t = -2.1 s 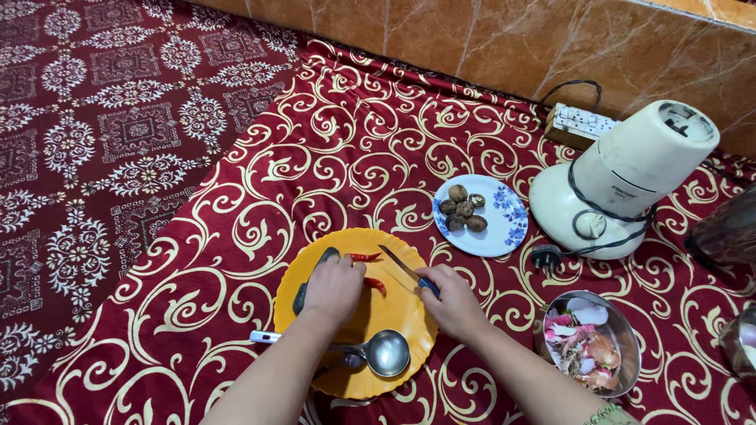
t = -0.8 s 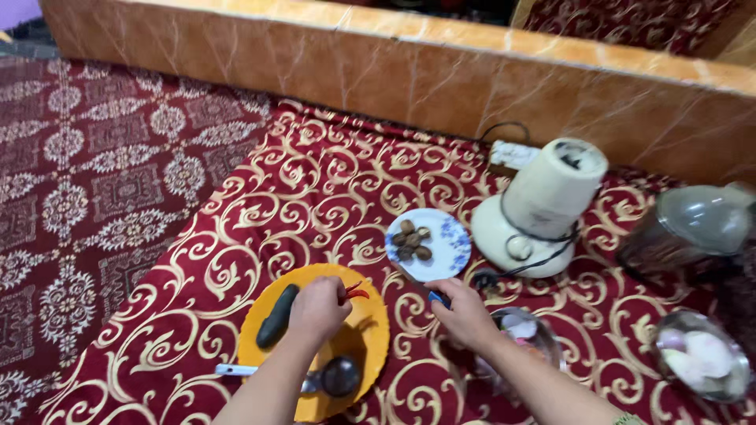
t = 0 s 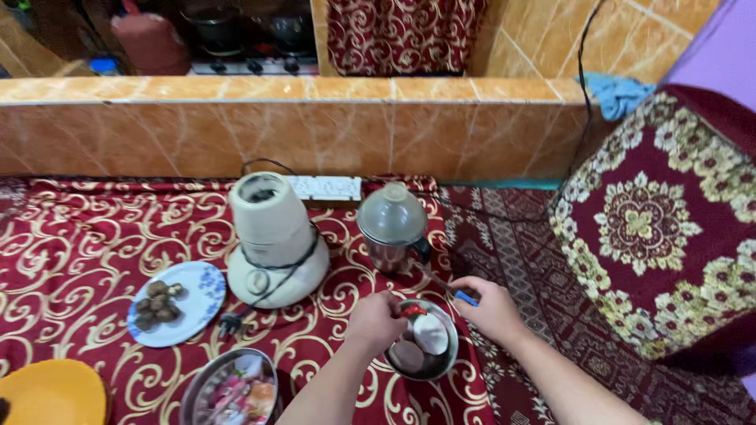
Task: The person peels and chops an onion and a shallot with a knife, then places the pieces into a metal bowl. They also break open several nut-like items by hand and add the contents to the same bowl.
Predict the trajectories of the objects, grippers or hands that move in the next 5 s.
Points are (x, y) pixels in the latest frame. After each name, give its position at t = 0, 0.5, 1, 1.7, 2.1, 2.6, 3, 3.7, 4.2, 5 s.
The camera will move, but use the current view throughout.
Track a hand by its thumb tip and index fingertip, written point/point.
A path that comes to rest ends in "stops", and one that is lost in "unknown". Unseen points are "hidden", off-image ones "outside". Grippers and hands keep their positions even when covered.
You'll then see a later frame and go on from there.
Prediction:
red chili peppers: (413, 312) (421, 336) (416, 342) stops
blue-handled knife: (456, 293) (439, 316) (413, 326) (455, 329) stops
dark oblong stone pestle: (2, 408) (2, 408) (2, 408) (2, 408) (2, 408) (2, 408) (2, 408) outside (1, 401) (115, 399)
yellow plastic plate: (45, 404) (45, 404) (45, 404) (45, 404) outside outside outside stops
white plate with blue flowers: (177, 303) (177, 303) (177, 303) (177, 303) (177, 303) (177, 303) (177, 303) (186, 304) (169, 332) (162, 380)
left hand: (401, 325)/(394, 318) (411, 341)/(394, 330) (305, 335)/(294, 330) outside/(16, 411) outside outside outside outside (25, 409)/(4, 417) (129, 408)/(123, 415)
right hand: (455, 302)/(454, 287) (440, 325)/(437, 311) (427, 341)/(420, 319) (298, 343)/(305, 316) (296, 347)/(294, 335) (221, 325)/(225, 293) (204, 323)/(204, 296) (208, 355)/(209, 329) (177, 395)/(175, 365) (241, 419)/(225, 400)

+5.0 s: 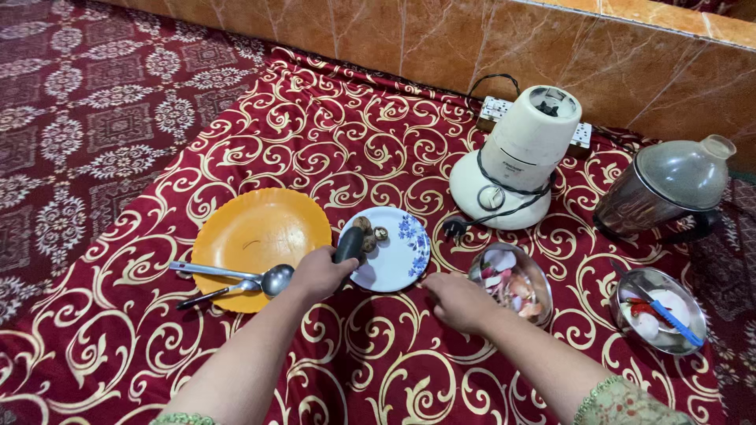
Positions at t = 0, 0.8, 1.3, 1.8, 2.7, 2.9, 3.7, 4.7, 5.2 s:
dark oblong stone pestle: (347, 251) (403, 292) (466, 295) (459, 318) (454, 303) (444, 311) (441, 304) (445, 298) (448, 304)
left hand: (355, 263)/(340, 267) (409, 298)/(397, 301) (443, 314)/(436, 302) (442, 334)/(424, 309) (414, 323)/(409, 311) stops
right hand: (441, 308)/(424, 288) (436, 335)/(433, 288) (453, 293)/(450, 283) (456, 326)/(464, 293) (452, 315)/(460, 280) (444, 326)/(452, 286) (434, 312)/(441, 273) (434, 311)/(445, 272) (435, 312)/(451, 273)

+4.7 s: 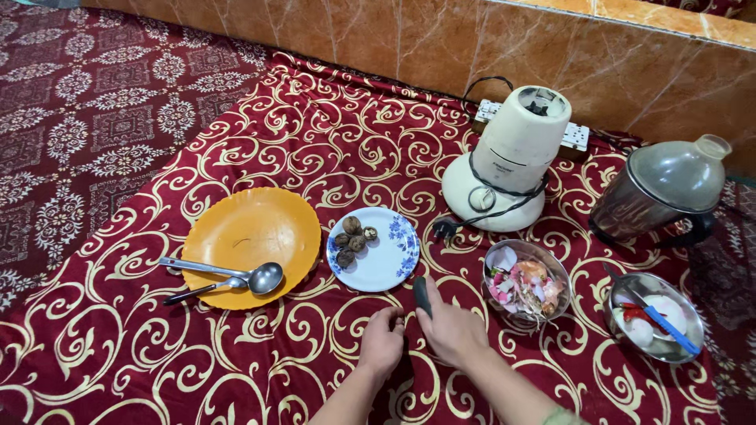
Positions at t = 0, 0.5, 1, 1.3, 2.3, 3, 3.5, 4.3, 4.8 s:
dark oblong stone pestle: (423, 300) (425, 306) (413, 306) (429, 274) (471, 327) stops
brown walnut: (417, 319) (417, 319) (417, 319) (417, 319) (413, 317) (475, 283) (462, 235) (436, 239) (476, 269)
steel bowl of onion peels: (527, 282) (527, 282) (527, 282) (527, 282) (527, 282) (527, 282) (527, 282) (527, 282) (507, 286)
left hand: (400, 324)/(400, 313) (397, 325)/(397, 314) (394, 320)/(395, 313) (392, 322)/(393, 314) (419, 333)/(405, 309) (471, 300)/(476, 270) (462, 251)/(460, 227) (435, 257)/(439, 231) (478, 285)/(480, 260)
right hand: (417, 314)/(430, 274) (417, 315)/(436, 276) (408, 323)/(421, 281) (420, 296)/(444, 257) (423, 315)/(418, 301) (482, 272)/(476, 270) (484, 275)/(477, 266) (432, 283)/(436, 287) (530, 291)/(540, 277)

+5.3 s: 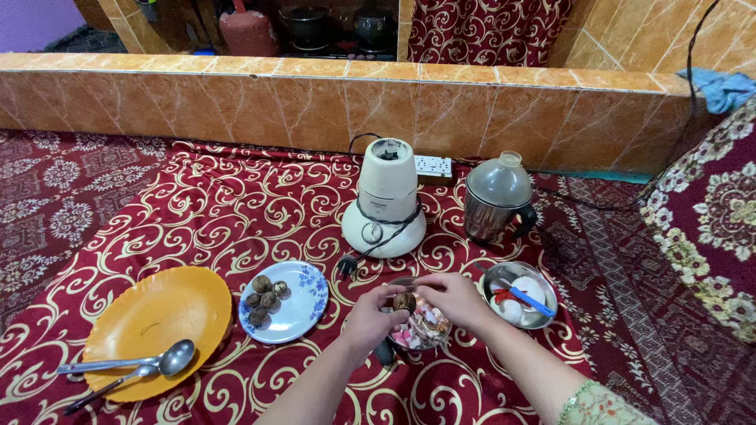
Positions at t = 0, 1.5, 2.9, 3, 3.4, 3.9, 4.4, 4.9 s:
left hand: (408, 314)/(408, 291) (410, 317)/(407, 294) (410, 304)/(412, 290) (408, 305)/(411, 292) (394, 307)/(399, 296) (398, 312)/(400, 294) (409, 308)/(408, 292) (409, 294)/(416, 280)
right hand: (421, 292)/(418, 284) (425, 289)/(423, 285) (432, 294)/(428, 283) (434, 299)/(428, 290) (437, 299)/(429, 293) (421, 322)/(412, 303) (429, 296)/(422, 290) (422, 288)/(412, 290)

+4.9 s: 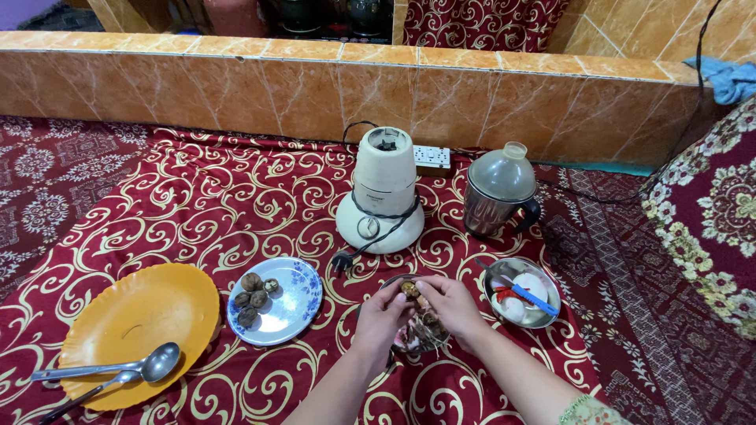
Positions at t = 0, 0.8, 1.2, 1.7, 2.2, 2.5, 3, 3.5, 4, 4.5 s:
brown walnut: (410, 289) (405, 287) (412, 283) (414, 289) (414, 289) (414, 291) (418, 285) (417, 284) (422, 287) (424, 284)
left hand: (405, 292)/(412, 276) (409, 298)/(405, 283) (414, 293)/(416, 287) (417, 297)/(417, 290) (413, 298)/(425, 298) (412, 300)/(423, 299) (404, 281)/(415, 285) (399, 281)/(411, 284) stops
right hand: (419, 284)/(409, 286) (413, 286)/(408, 275) (422, 280)/(411, 277) (415, 291)/(409, 290) (414, 293)/(406, 290) (414, 295)/(404, 291) (411, 295)/(412, 272) (416, 294)/(419, 274) (429, 288)/(417, 277) (434, 281)/(424, 274)

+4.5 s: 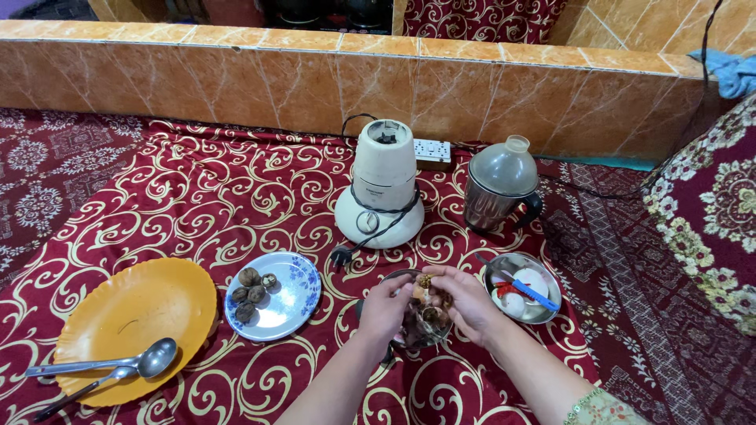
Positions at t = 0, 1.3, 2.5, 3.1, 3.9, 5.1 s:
brown walnut: (424, 281) (410, 281) (421, 285) (415, 289) (423, 300) (394, 303)
left hand: (410, 285)/(410, 277) (407, 283)/(407, 272) (397, 281)/(410, 274) (408, 291)/(407, 281) (395, 298)/(402, 289) (388, 290)/(395, 278)
right hand: (434, 278)/(424, 271) (413, 288)/(410, 270) (441, 267)/(421, 268) (414, 294)/(414, 293) (445, 280)/(433, 283) (418, 286)/(420, 284)

